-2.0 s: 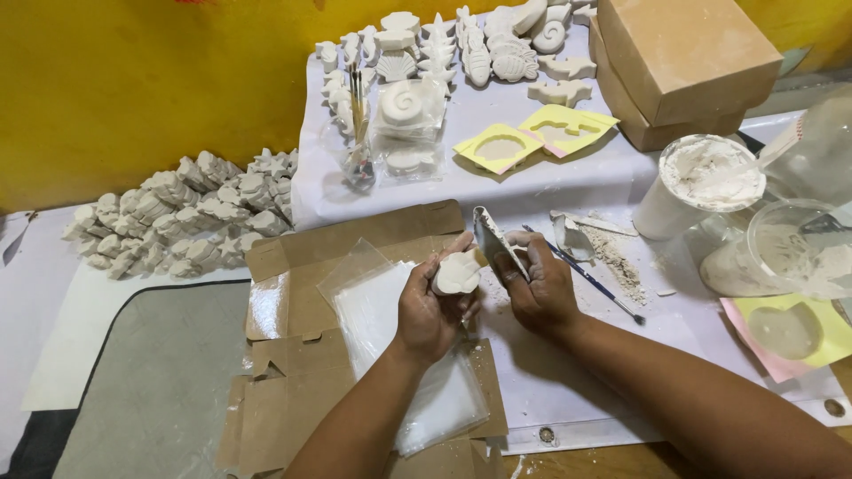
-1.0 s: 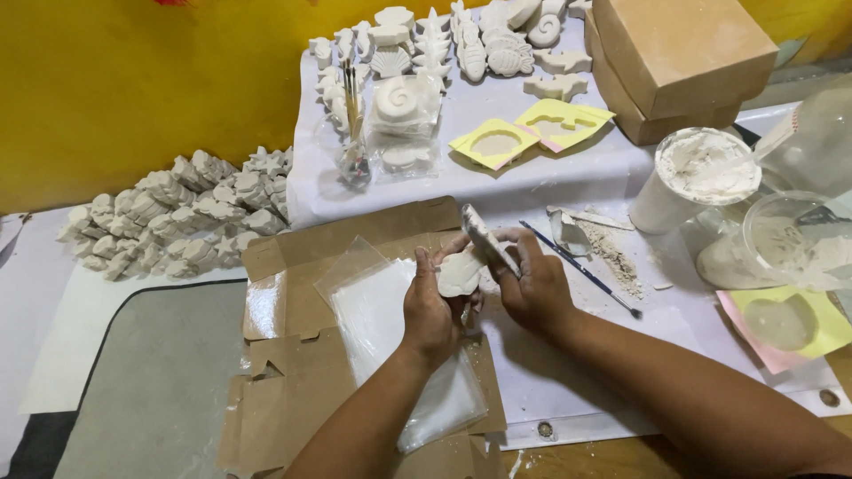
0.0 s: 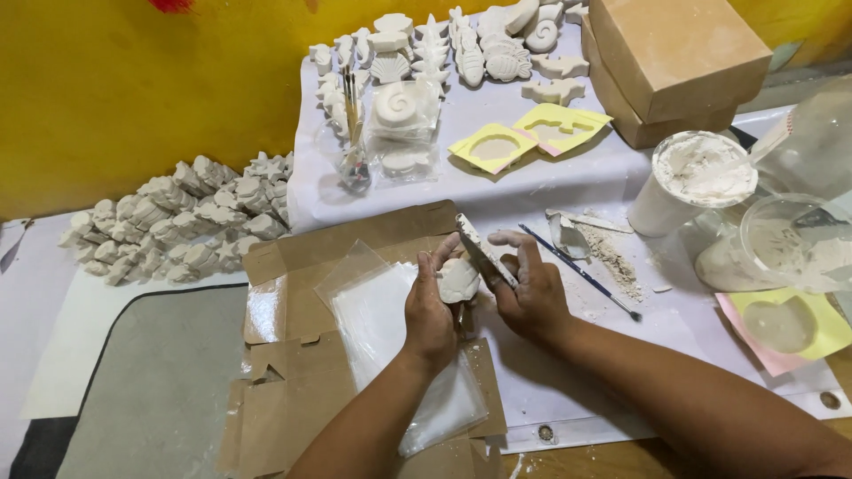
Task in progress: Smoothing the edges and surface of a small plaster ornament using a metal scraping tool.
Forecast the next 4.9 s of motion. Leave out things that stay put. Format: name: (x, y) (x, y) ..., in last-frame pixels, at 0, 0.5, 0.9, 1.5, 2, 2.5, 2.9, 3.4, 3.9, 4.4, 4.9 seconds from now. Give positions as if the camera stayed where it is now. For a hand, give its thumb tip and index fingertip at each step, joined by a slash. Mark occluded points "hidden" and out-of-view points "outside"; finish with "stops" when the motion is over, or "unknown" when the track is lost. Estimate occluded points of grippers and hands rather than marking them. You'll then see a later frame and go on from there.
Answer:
flat metal scraping tool: (486, 253) (481, 259) (481, 258) (476, 263) (482, 250) (465, 279) (482, 249) (462, 285) (470, 269) (473, 258) (468, 273)
right hand: (486, 263)/(489, 243) (485, 275)/(491, 260) (489, 277)/(493, 263) (480, 282)/(487, 268) (484, 264)/(495, 251) (473, 298)/(479, 280) (493, 268)/(496, 247) (475, 305)/(475, 287) (478, 290)/(479, 276) (480, 276)/(488, 263) (480, 290)/(485, 272)

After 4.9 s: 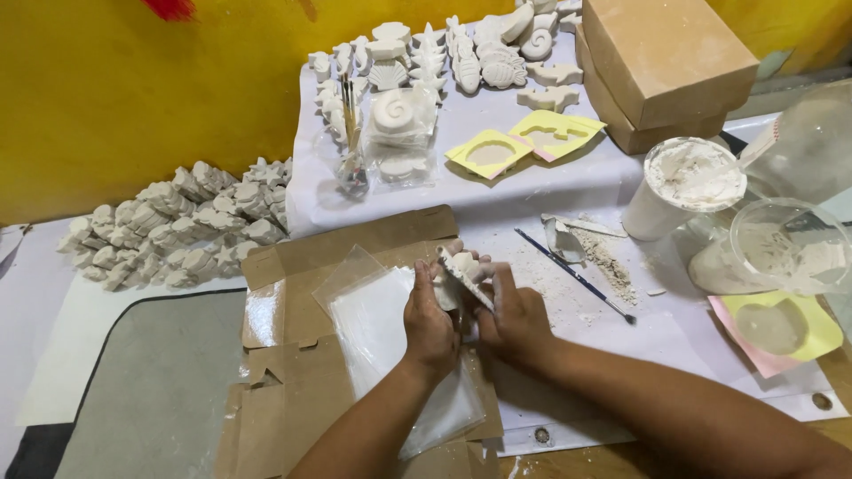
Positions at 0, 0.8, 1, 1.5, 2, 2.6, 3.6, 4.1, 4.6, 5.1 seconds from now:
flat metal scraping tool: (466, 281) (476, 264) (478, 257) (467, 287) (480, 260) (482, 260) (467, 290) (482, 258) (459, 291) (466, 272)
right hand: (477, 297)/(482, 279) (476, 282)/(481, 268) (483, 274)/(489, 260) (467, 311)/(473, 293) (484, 280)/(487, 267) (486, 285)/(488, 266) (475, 316)/(479, 297) (490, 281)/(495, 264) (472, 309)/(473, 292) (477, 298)/(480, 279)

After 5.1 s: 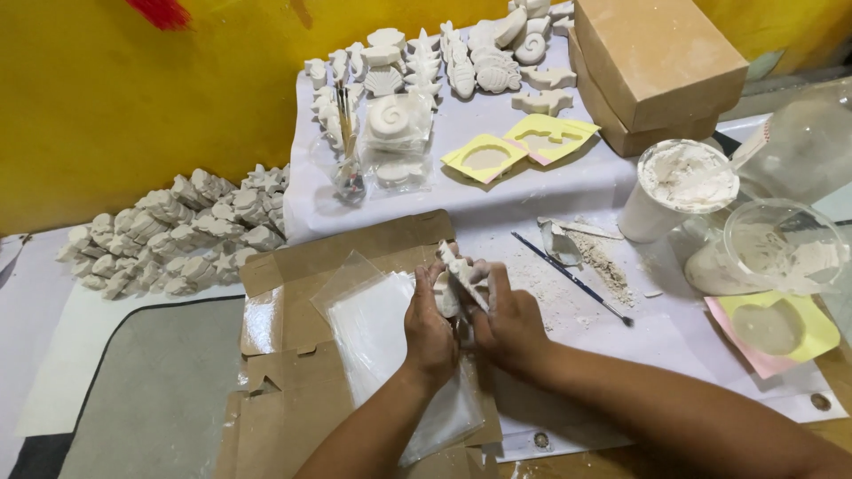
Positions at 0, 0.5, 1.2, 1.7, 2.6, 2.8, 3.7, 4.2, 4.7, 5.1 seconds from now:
left hand: (422, 274)/(448, 256) (422, 283)/(449, 260) (422, 281)/(450, 261) (422, 278)/(454, 255) (431, 273)/(456, 252) (425, 274)/(452, 254) (429, 277)/(452, 255) (431, 281)/(456, 259) (428, 273)/(472, 257) (431, 272)/(471, 258)
right hand: (474, 304)/(476, 285) (476, 293)/(478, 275) (465, 296)/(472, 286) (458, 296)/(468, 287) (458, 298)/(469, 291) (459, 308)/(469, 299) (465, 290)/(473, 289) (462, 290)/(471, 285) (452, 310)/(465, 303) (460, 289)/(470, 282)

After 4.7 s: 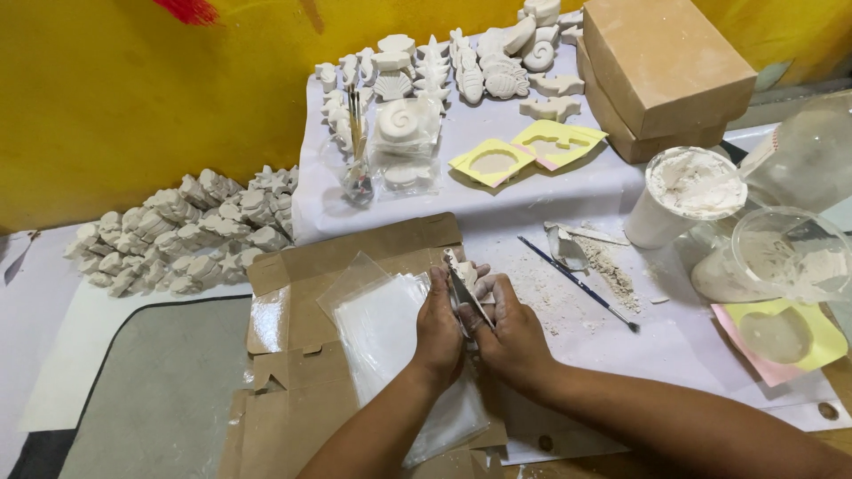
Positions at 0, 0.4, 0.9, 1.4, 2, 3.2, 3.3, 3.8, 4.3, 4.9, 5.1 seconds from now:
flat metal scraping tool: (467, 291) (471, 275) (467, 292) (474, 275) (474, 276) (479, 268) (466, 292) (478, 267) (471, 276) (471, 274) (471, 286)
left hand: (435, 271)/(478, 256) (438, 270)/(477, 258) (433, 269)/(463, 254) (442, 270)/(466, 256) (447, 278)/(473, 260) (429, 277)/(463, 255) (430, 274)/(466, 252) (422, 271)/(465, 255) (424, 272)/(467, 257) (426, 275)/(462, 254) (425, 275)/(460, 255)
right hand: (457, 309)/(470, 303) (465, 289)/(476, 282) (463, 310)/(477, 303) (465, 290)/(474, 284) (466, 295)/(476, 289) (473, 282)/(482, 277) (458, 310)/(472, 300) (472, 282)/(484, 276) (467, 293)/(480, 282) (467, 297)/(480, 286) (464, 307)/(478, 299)

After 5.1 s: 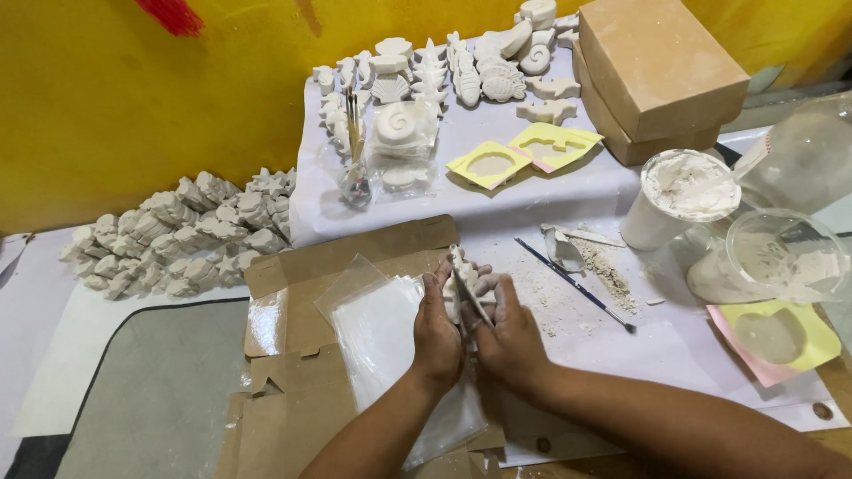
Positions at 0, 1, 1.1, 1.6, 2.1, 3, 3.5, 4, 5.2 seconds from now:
small white plaster ornament: (457, 291) (467, 291) (462, 296) (465, 296) (470, 295) (460, 292) (456, 294) (443, 279) (464, 289)
flat metal scraping tool: (469, 287) (474, 291) (475, 271) (477, 280) (486, 259) (480, 262) (469, 285) (514, 234) (514, 252)
left hand: (424, 276)/(458, 256) (435, 285)/(463, 262) (435, 287)/(461, 260) (439, 282)/(462, 256) (446, 282)/(473, 254) (428, 287)/(467, 262) (422, 274)/(467, 255) (398, 258)/(455, 245) (438, 263)/(476, 258)
right hand: (462, 308)/(476, 300) (468, 309)/(476, 301) (473, 286)/(479, 278) (471, 298)/(482, 295) (480, 272)/(490, 274) (479, 275)/(489, 271) (467, 304)/(479, 293) (512, 245)/(505, 245) (470, 263)/(473, 264)

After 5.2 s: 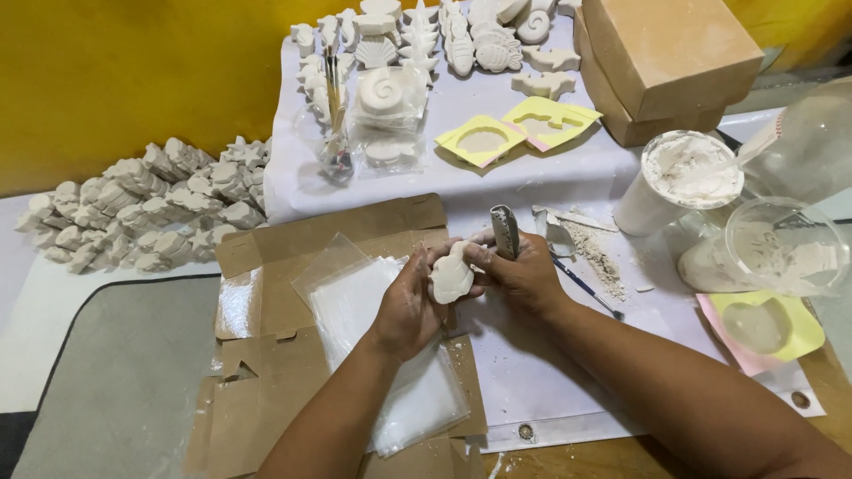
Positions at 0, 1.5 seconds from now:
small white plaster ornament: (451, 274) (423, 254)
flat metal scraping tool: (506, 237) (493, 252)
left hand: (424, 245)/(465, 240) (378, 234)/(432, 217)
right hand: (458, 247)/(462, 248) (571, 219)/(570, 214)

